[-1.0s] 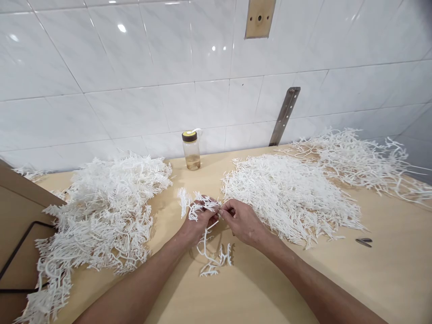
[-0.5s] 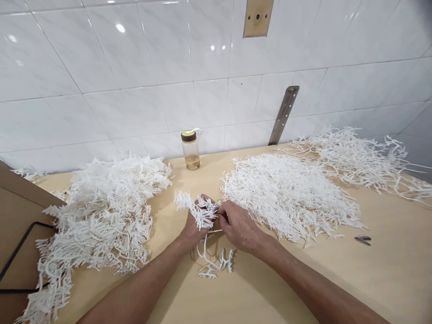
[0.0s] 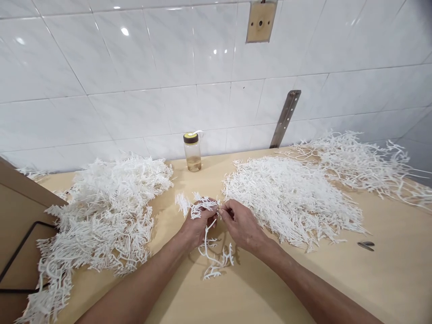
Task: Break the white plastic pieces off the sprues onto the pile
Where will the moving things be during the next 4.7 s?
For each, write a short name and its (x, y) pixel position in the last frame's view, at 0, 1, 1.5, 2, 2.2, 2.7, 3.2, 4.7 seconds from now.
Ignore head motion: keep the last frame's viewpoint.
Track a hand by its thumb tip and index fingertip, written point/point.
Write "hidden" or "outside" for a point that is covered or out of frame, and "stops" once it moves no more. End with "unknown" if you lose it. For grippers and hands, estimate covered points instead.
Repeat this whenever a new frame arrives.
left hand: (222, 205)/(215, 207) (224, 206)/(220, 218) unknown
right hand: (222, 210)/(223, 217) (226, 207)/(226, 212) (226, 211)/(226, 215) (225, 214)/(225, 219) (241, 200)/(242, 203) (233, 202)/(228, 202) (224, 213)/(224, 214) (223, 212)/(222, 214)

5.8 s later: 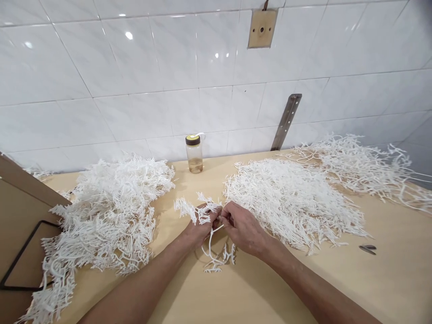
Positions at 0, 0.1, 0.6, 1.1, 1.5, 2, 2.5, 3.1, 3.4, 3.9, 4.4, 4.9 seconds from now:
left hand: (226, 207)/(219, 219) (227, 209)/(220, 220) (219, 201)/(215, 210) (224, 204)/(215, 218) (223, 205)/(216, 216) (222, 206)/(216, 213) (230, 220)/(225, 226) (228, 216)/(229, 212) (232, 215)/(227, 214) (226, 207)/(223, 213) (222, 202)/(223, 210) (226, 209)/(223, 211)
right hand: (225, 217)/(226, 222) (226, 219)/(226, 224) (230, 220)/(230, 225) (226, 214)/(222, 210) (224, 216)/(224, 224) (243, 200)/(241, 202) (233, 204)/(230, 205) (230, 204)/(233, 203) (226, 206)/(231, 206) (233, 209)/(231, 203) (230, 209)/(226, 207) (228, 206)/(228, 210)

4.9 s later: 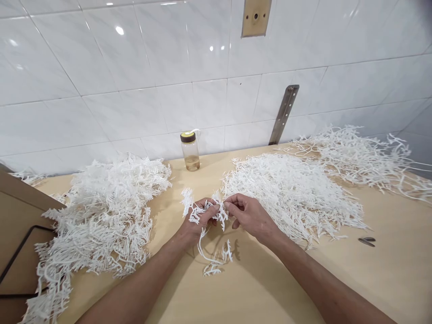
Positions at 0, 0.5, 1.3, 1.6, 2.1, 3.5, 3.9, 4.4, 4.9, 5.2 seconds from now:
left hand: (222, 207)/(220, 209) (221, 203)/(219, 210) (220, 202)/(216, 210) (222, 202)/(217, 211) (222, 202)/(217, 210) (221, 203)/(217, 211) (223, 208)/(219, 211) (223, 208)/(219, 214) (229, 211)/(221, 216) (231, 213)/(224, 216)
right hand: (225, 204)/(225, 208) (225, 208)/(224, 212) (221, 209)/(220, 212) (219, 210)/(221, 216) (221, 209)/(221, 214) (233, 201)/(232, 203) (224, 209)/(222, 212) (238, 200)/(238, 201) (238, 194)/(239, 197) (226, 205)/(225, 205)

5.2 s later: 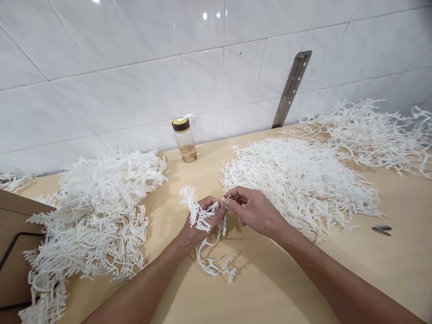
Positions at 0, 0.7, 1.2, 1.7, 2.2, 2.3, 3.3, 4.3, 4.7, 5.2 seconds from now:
white branching plastic sprue: (205, 228) (201, 222) (203, 227) (205, 227) (206, 224) (203, 223) (205, 221) (206, 224) (206, 225) (198, 219)
left hand: (231, 211)/(223, 212) (221, 201)/(217, 208) (225, 205)/(220, 211) (227, 207)/(222, 212) (226, 208)/(220, 215) (226, 206)/(221, 211) (226, 206)/(221, 211) (226, 205)/(221, 211) (225, 209)/(220, 214) (212, 197)/(212, 207)
right hand: (225, 200)/(224, 199) (225, 197)/(225, 199) (226, 200)/(226, 206) (229, 202)/(226, 206) (243, 188)/(240, 191) (243, 183)/(243, 185) (229, 203)/(223, 203) (227, 205)/(230, 209) (232, 206)/(229, 206) (245, 184)/(248, 186)

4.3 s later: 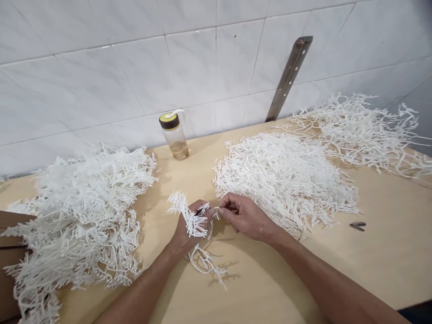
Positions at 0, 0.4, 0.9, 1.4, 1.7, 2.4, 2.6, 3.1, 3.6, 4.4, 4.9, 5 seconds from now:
white branching plastic sprue: (198, 230) (199, 231) (190, 226) (185, 220) (187, 219) (191, 222) (192, 227) (199, 232) (199, 231) (198, 229) stops
left hand: (218, 211)/(213, 216) (217, 214)/(212, 220) (204, 203)/(204, 211) (198, 199)/(198, 207) (202, 199)/(201, 206) (209, 205)/(208, 207) (212, 210)/(212, 208) (216, 214)/(217, 214) unknown
right hand: (219, 210)/(221, 213) (223, 210)/(220, 210) (237, 188)/(240, 190) (223, 209)/(219, 209) (240, 191)/(237, 181) (242, 185)/(239, 176) (220, 200)/(217, 196) (216, 208)/(215, 212) (232, 197)/(230, 202) (217, 208)/(214, 211) (221, 209)/(221, 217) (218, 212)/(220, 219)

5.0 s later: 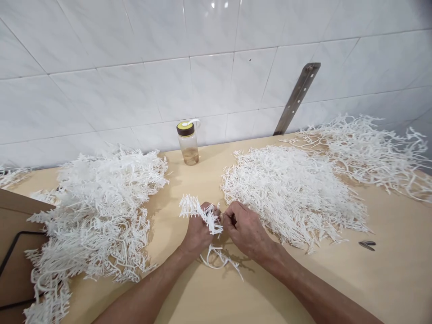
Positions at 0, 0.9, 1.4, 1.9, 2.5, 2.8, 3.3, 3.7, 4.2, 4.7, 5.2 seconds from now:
white branching plastic sprue: (211, 229) (204, 226) (212, 234) (212, 239) (208, 231) (207, 230) stops
left hand: (227, 217)/(218, 219) (219, 209)/(219, 202) (233, 228)/(224, 207) (233, 234)/(232, 209) (207, 198)/(227, 205) (224, 225)/(226, 212) (220, 213)/(222, 209) (219, 212)/(222, 209) (220, 212)/(220, 203) (226, 220)/(225, 221) (222, 221)/(227, 224)
right hand: (228, 216)/(229, 224) (282, 180)/(289, 171) (226, 213)/(223, 208) (225, 221)/(215, 216) (229, 208)/(225, 204) (227, 209)/(225, 208) (227, 212)/(225, 210) (234, 206)/(228, 208) (227, 210)/(229, 220) (225, 214)/(225, 219) (227, 214)/(227, 222)

